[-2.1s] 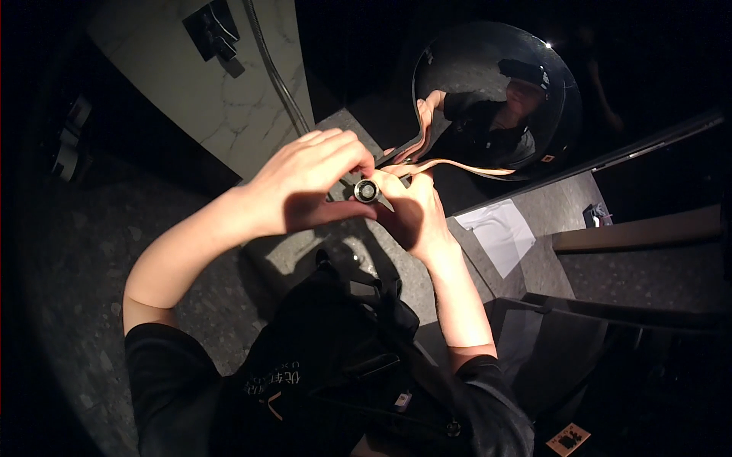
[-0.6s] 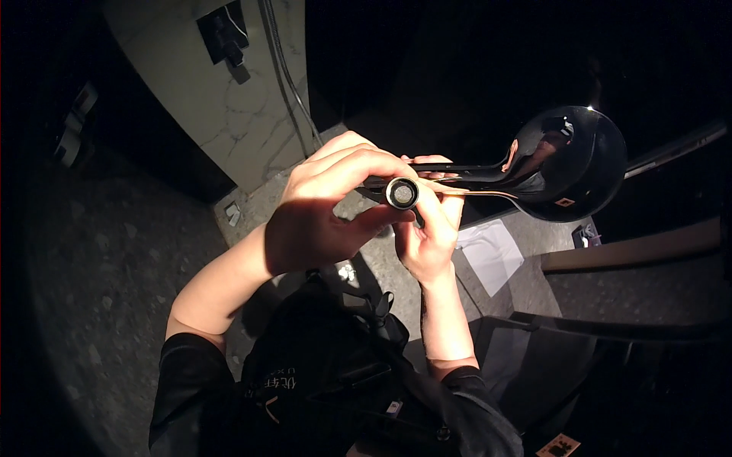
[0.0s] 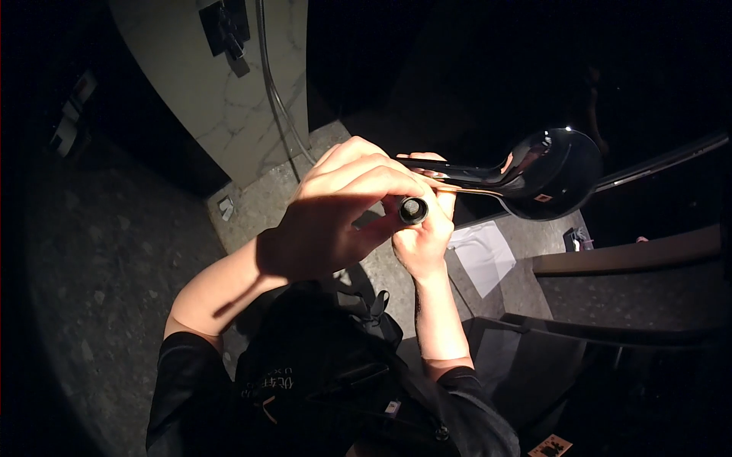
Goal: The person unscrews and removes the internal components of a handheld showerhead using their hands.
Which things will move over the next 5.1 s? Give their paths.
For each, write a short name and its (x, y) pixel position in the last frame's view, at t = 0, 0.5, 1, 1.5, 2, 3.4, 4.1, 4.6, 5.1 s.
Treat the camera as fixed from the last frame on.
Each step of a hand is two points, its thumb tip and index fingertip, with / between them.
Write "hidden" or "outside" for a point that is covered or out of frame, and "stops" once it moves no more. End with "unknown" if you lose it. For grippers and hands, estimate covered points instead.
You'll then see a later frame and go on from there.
chrome handheld showerhead: (524, 176) (529, 184) (527, 185) (528, 188) (524, 188) (527, 196) (520, 181) (527, 163) (495, 141)
shower hose with metal connector: (413, 210) (420, 215) (424, 211) (424, 216) (427, 217) (421, 228) (431, 207) (423, 177) (377, 172)
left hand: (404, 221)/(416, 196) (401, 220)/(418, 198) (408, 222)/(419, 197) (416, 225)/(416, 201) (417, 226)/(423, 207) (397, 231)/(436, 201) (418, 213)/(423, 178) (418, 190)/(416, 152) (377, 172)/(366, 162)
right hand: (377, 199)/(390, 172) (388, 196)/(395, 173) (390, 205)/(398, 174) (390, 200)/(400, 179) (384, 205)/(398, 176) (382, 213)/(402, 181) (399, 201)/(404, 186) (389, 182)/(409, 163) (370, 179)/(379, 159)

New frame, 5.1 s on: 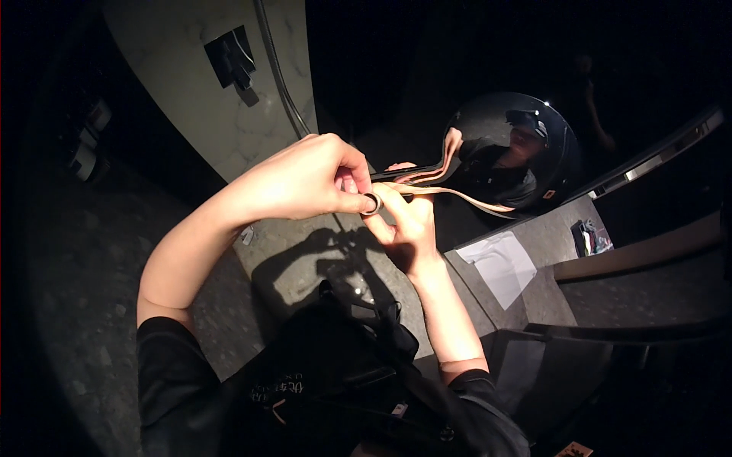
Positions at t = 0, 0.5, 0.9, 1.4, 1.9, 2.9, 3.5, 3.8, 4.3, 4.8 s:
chrome handheld showerhead: (486, 160) (478, 161) (457, 150) (454, 145) (470, 151) (479, 156) (473, 155) (470, 155) (479, 159) (468, 160)
shower hose with metal connector: (371, 203) (378, 215) (366, 206) (364, 203) (371, 205) (379, 211) (369, 223) (368, 220) (372, 210) (362, 212)
left hand: (368, 204)/(359, 194) (365, 213)/(358, 208) (355, 210)/(347, 203) (352, 201)/(347, 196) (357, 214)/(366, 196) (368, 216)/(373, 204) (360, 215)/(368, 212) (363, 221)/(364, 212) (359, 210)/(349, 197) (358, 214)/(338, 216)
right hand: (366, 209)/(372, 190) (374, 225)/(379, 206) (365, 219)/(370, 202) (362, 213)/(365, 197) (370, 209)/(375, 189) (376, 217)/(376, 197) (374, 223)/(373, 205) (363, 225)/(368, 204) (373, 215)/(374, 199) (368, 220)/(371, 202)

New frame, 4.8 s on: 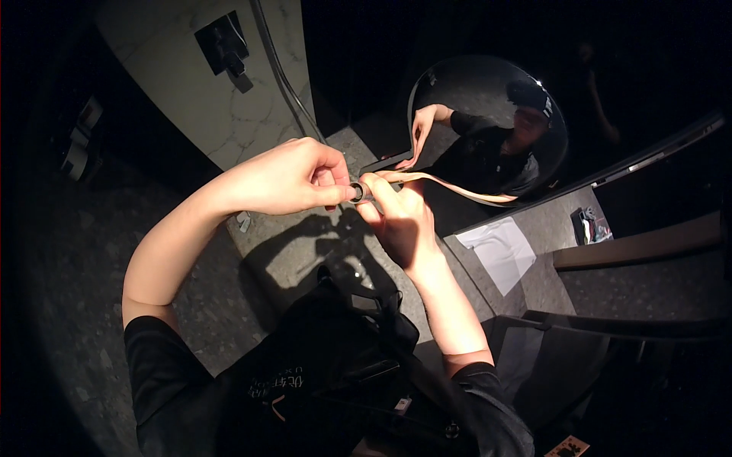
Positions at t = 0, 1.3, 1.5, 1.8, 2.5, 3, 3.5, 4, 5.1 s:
chrome handheld showerhead: (469, 137) (446, 125) (474, 135) (506, 152) (537, 123) (549, 114) (531, 117) (533, 114) (543, 119)
shower hose with metal connector: (356, 192) (358, 191) (372, 185) (364, 186) (390, 202) (401, 190) (398, 214) (401, 216) (401, 194)
left hand: (350, 193)/(330, 197) (355, 189)/(337, 186) (375, 204)/(377, 166) (375, 205)/(377, 174) (409, 225)/(411, 187) (422, 203)/(418, 173) (419, 232)/(423, 228) (414, 212)/(418, 230) (416, 212)/(417, 183)
right hand: (362, 201)/(366, 182) (360, 203)/(364, 182) (369, 200)/(372, 173) (397, 199)/(403, 176) (450, 185)/(482, 158) (454, 177)/(481, 151) (457, 204)/(478, 186) (451, 200)/(476, 176) (454, 180)/(477, 157)

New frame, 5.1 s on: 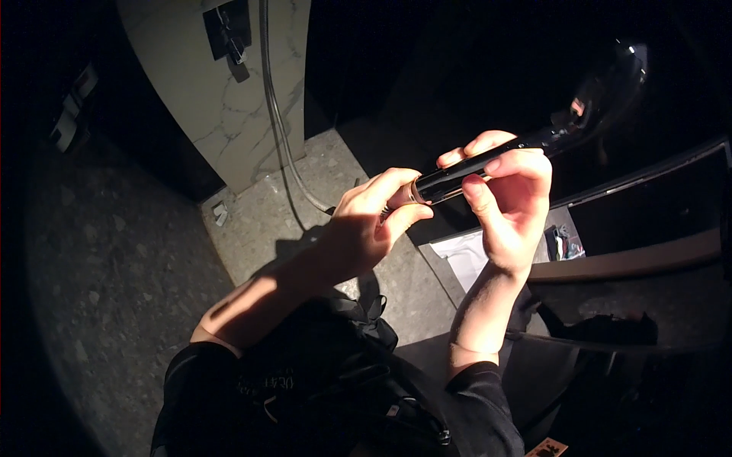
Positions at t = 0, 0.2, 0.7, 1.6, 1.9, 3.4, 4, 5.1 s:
chrome handheld showerhead: (549, 137) (505, 122) (287, 58) (243, 81) (237, 69) (224, 80) (228, 71) (246, 69)
shower hose with metal connector: (403, 195) (398, 207) (378, 183) (366, 183) (371, 179) (361, 188) (363, 182) (354, 207)
left hand: (417, 213)/(420, 186) (429, 213)/(425, 180) (348, 139)/(364, 128) (290, 97)/(314, 104) (298, 97)/(320, 100) (271, 100)/(301, 100) (288, 105)/(314, 102) (298, 122)/(324, 122)
right hand: (463, 184)/(489, 164) (445, 198)/(449, 176) (358, 191)/(372, 164) (353, 182)/(373, 165) (356, 179)/(374, 153) (343, 191)/(367, 168) (346, 190)/(359, 169) (351, 192)/(341, 207)

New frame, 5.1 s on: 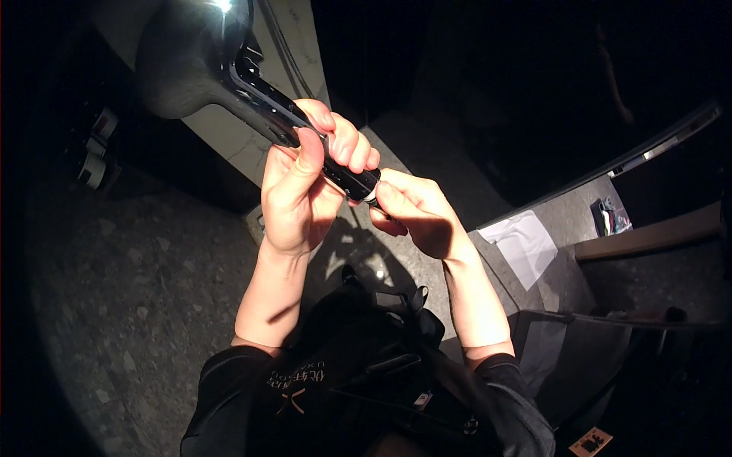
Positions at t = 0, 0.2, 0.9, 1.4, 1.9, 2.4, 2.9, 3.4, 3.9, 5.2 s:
chrome handheld showerhead: (242, 91) (235, 99) (238, 98) (238, 104) (234, 93) (227, 103) (233, 99) (243, 93) (252, 93) (341, 70)
shower hose with metal connector: (377, 200) (386, 195) (386, 198) (385, 177) (367, 196) (378, 196) (373, 196) (377, 192) (381, 183) (379, 210)
left hand: (300, 129)/(327, 124) (291, 128)/(318, 123) (291, 129)/(317, 125) (254, 85)/(285, 105) (249, 83)/(278, 107) (250, 87)/(280, 117) (254, 86)/(284, 115) (274, 83)/(294, 104) (286, 81)/(303, 111) (388, 85)/(368, 129)
right hand: (372, 186)/(365, 202) (361, 200)/(369, 172) (362, 209)/(368, 179) (368, 182)/(379, 156) (357, 192)/(356, 181) (362, 194)/(366, 178) (368, 186)/(360, 187) (373, 179)/(366, 183) (366, 192)/(378, 167) (377, 182)/(388, 189)

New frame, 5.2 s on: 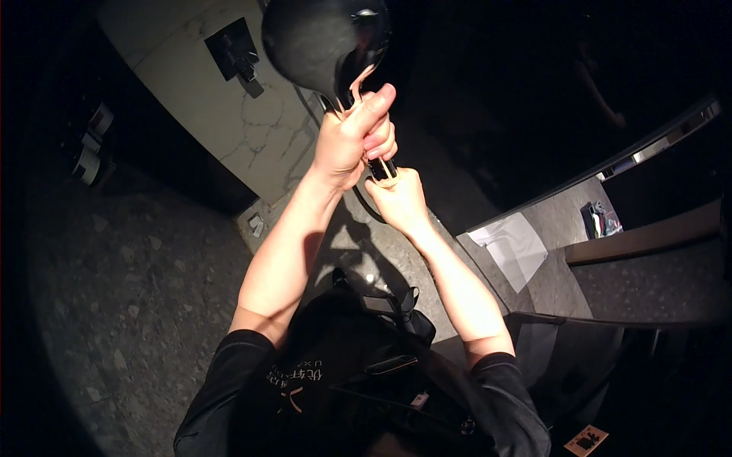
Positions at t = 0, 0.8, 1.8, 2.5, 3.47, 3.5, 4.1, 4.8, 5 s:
chrome handheld showerhead: (337, 71) (305, 77) (316, 95) (357, 88) (353, 89) (358, 93) (387, 120) (452, 116) (468, 123)
shower hose with metal connector: (371, 210) (392, 174) (370, 198) (374, 208) (374, 215) (373, 217) (374, 216) (389, 190) (402, 190)
left hand: (382, 86)/(362, 129) (365, 71)/(362, 118) (380, 100)/(374, 105) (404, 109)/(392, 127) (398, 113)/(378, 141) (402, 117)/(383, 144) (414, 162)/(408, 154) (258, 86)/(242, 91) (263, 81)/(248, 86)
right hand: (369, 182)/(379, 190) (374, 166)/(394, 167) (389, 178)/(391, 174) (376, 193)/(385, 201) (375, 193)/(387, 202) (374, 195)/(386, 204) (392, 174)/(403, 168) (423, 159)/(431, 153) (426, 161)/(434, 154)

